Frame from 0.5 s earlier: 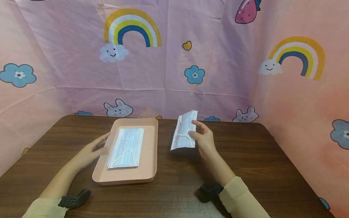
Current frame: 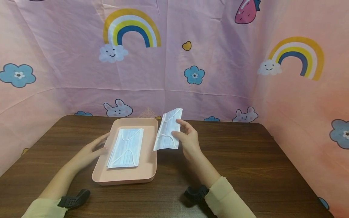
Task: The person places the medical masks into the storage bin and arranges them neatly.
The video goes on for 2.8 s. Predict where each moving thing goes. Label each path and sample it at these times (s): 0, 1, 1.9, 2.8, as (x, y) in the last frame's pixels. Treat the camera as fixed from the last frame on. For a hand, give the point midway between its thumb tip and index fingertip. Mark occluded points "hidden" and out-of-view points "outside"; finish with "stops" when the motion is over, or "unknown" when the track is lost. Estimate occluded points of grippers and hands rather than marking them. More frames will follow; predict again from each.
light blue medical mask: (168, 130) (134, 136) (126, 144) (125, 148)
right hand: (168, 126) (134, 132) (124, 140) (126, 147)

